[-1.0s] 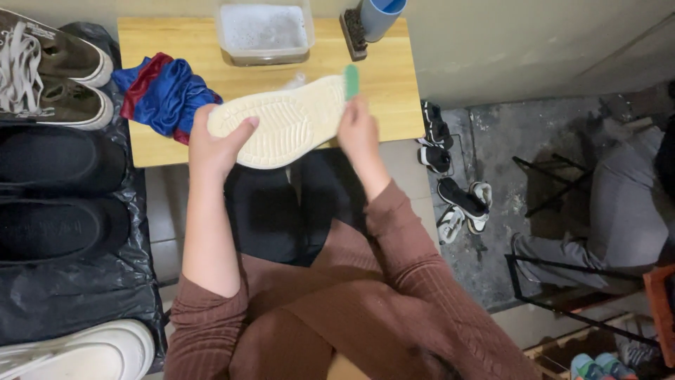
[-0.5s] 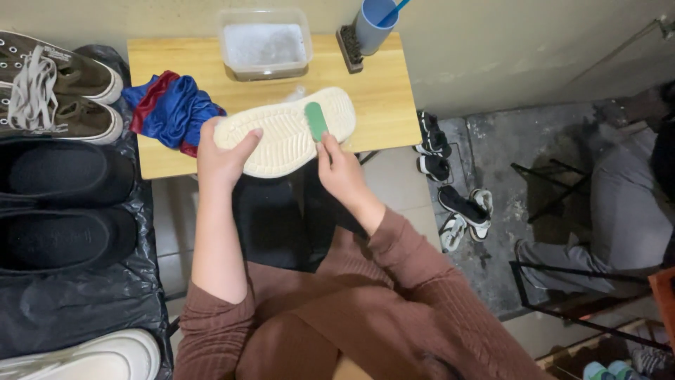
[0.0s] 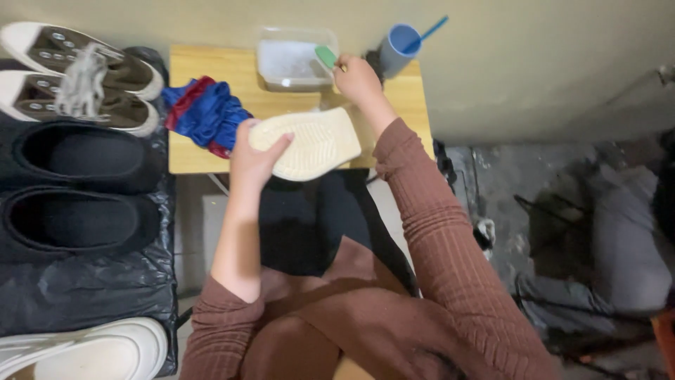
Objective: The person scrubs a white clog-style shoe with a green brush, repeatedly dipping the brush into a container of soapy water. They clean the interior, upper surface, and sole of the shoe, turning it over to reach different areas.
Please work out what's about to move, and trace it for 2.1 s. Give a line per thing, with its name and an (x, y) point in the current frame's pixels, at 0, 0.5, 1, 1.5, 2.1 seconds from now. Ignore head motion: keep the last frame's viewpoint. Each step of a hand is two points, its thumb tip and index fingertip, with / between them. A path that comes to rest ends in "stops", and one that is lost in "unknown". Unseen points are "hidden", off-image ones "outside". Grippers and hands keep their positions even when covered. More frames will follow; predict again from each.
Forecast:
green scrub brush: (328, 58) (326, 50) (331, 66) (347, 126) (368, 127)
left hand: (288, 137)/(260, 126) (286, 135)/(260, 122) (284, 135)/(268, 119) (304, 183)/(273, 123) (296, 178)/(270, 129)
right hand: (337, 69)/(333, 68) (333, 60)/(332, 62) (340, 74)/(340, 77) (357, 149)/(356, 145) (369, 144)/(368, 141)

